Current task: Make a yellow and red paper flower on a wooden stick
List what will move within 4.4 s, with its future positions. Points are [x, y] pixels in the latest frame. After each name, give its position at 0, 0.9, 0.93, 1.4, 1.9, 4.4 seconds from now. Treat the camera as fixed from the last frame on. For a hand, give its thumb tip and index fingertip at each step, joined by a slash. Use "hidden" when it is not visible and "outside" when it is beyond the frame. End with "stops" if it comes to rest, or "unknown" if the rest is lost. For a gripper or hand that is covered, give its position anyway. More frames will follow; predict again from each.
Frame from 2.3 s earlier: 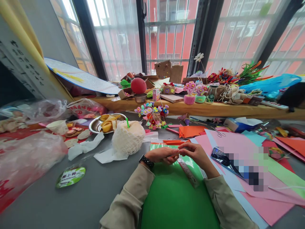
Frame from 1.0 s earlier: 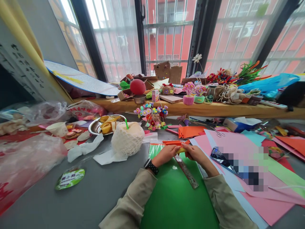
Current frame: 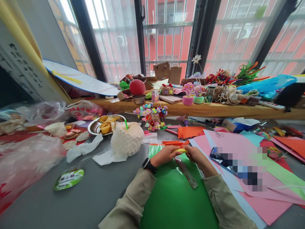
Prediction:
stack of folded colored paper petals: [181, 151] [170, 158] [170, 158] [173, 154] [174, 151] [158, 135]
left hand: [182, 153]/[184, 153] [177, 162]/[173, 166] [176, 165]/[172, 168] [173, 158]/[173, 161] [174, 151]/[173, 152] [164, 135]/[161, 144]
right hand: [183, 145]/[189, 155] [175, 152]/[181, 160] [174, 153]/[180, 161] [175, 156]/[174, 153] [177, 150]/[174, 146] [165, 129]/[163, 128]

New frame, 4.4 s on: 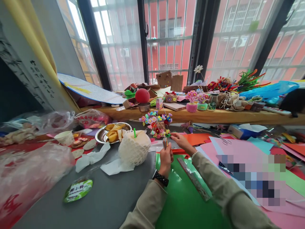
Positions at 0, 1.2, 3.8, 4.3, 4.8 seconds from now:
small metal scissors: [224, 141] [224, 141] [235, 150] [230, 144] [224, 138]
left hand: [171, 143]/[169, 152] [176, 143]/[174, 144] unknown
right hand: [172, 137]/[169, 135] [180, 144]/[183, 137] [232, 136]/[233, 135] unknown

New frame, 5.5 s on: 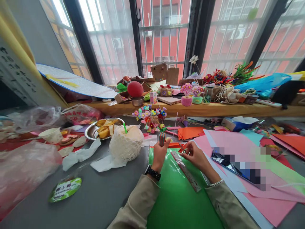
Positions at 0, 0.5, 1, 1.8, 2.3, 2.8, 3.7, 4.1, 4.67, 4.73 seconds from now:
stack of folded colored paper petals: [162, 139] [166, 141] [168, 142] [171, 144] [171, 144] [173, 146] [176, 148] [176, 148] [169, 144] [169, 144]
small metal scissors: [183, 149] [182, 149] [182, 150] [183, 151] [183, 152] [184, 153] [185, 153] [186, 153] [191, 152] [192, 152]
thin pink twist tie: [175, 123] [183, 129] [186, 129] [189, 131] [187, 131] hidden hidden [183, 138] hidden hidden
left hand: [170, 140]/[169, 143] [174, 142]/[172, 147] [176, 143]/[175, 146] [177, 145]/[176, 148] [178, 145]/[176, 146] [176, 148]/[177, 147] [177, 150]/[178, 150] [178, 151]/[179, 150] [174, 145]/[172, 147] [174, 144]/[172, 148]

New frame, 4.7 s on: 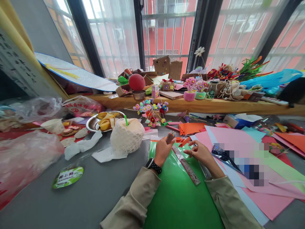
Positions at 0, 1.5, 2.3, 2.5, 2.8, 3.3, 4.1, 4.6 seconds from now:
stack of folded colored paper petals: [170, 138] [173, 140] [176, 141] [175, 141] [176, 141] [176, 143] [166, 133] [177, 139]
thin pink twist tie: hidden hidden hidden hidden hidden hidden [182, 130] [188, 136]
left hand: [175, 139]/[173, 142] [175, 143]/[174, 140] [178, 145]/[176, 144] [177, 145]/[175, 143] [175, 144]/[174, 144] [177, 144]/[176, 146] [177, 137]/[177, 138] [185, 144]/[184, 147]
right hand: [183, 150]/[189, 147] [186, 149]/[192, 147] [189, 149]/[192, 147] [188, 149]/[192, 146] [187, 147]/[192, 144] [191, 146]/[195, 136] [187, 146]/[185, 143] [193, 137]/[187, 137]

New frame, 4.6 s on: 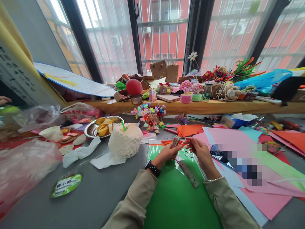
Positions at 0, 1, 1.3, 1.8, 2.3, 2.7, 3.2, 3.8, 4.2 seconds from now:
stack of folded colored paper petals: [175, 142] [184, 144] [184, 145] [185, 147] [184, 145] [184, 146] [183, 145] [177, 138] [180, 139]
thin pink twist tie: [186, 139] hidden hidden hidden hidden [192, 141] [191, 141] [191, 146] [190, 146]
left hand: [183, 147]/[182, 150] [187, 152]/[185, 159] [185, 151]/[184, 157] [185, 153]/[185, 158] [186, 150]/[188, 157] [186, 149]/[188, 150] [183, 146]/[184, 151] [175, 140]/[176, 147] [177, 141]/[179, 149]
right hand: [190, 139]/[185, 139] [183, 145]/[179, 146] [183, 144]/[179, 146] [186, 150]/[179, 148] [186, 144]/[182, 146] [188, 141]/[186, 142] [187, 140]/[185, 142] [190, 141]/[186, 137] [183, 144]/[183, 145]

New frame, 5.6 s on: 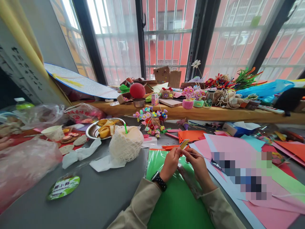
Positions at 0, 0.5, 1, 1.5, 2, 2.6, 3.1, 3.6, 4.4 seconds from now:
stack of folded colored paper petals: [183, 146] [183, 145] [183, 144] [185, 144] [188, 150] [188, 149] [194, 157] [190, 159] [180, 147]
left hand: [180, 148]/[183, 154] [181, 149]/[182, 155] [180, 148]/[181, 155] [181, 148]/[182, 155] [184, 152]/[183, 159] [183, 153]/[183, 157] [188, 159]/[187, 163] [188, 163]/[186, 164] [178, 150]/[177, 152]
right hand: [183, 152]/[183, 153] [184, 151]/[185, 153] [185, 150]/[185, 152] [185, 150]/[184, 152] [187, 151]/[184, 153] [191, 150]/[188, 150] [189, 150]/[187, 152] [186, 150]/[185, 152] [185, 150]/[187, 153]

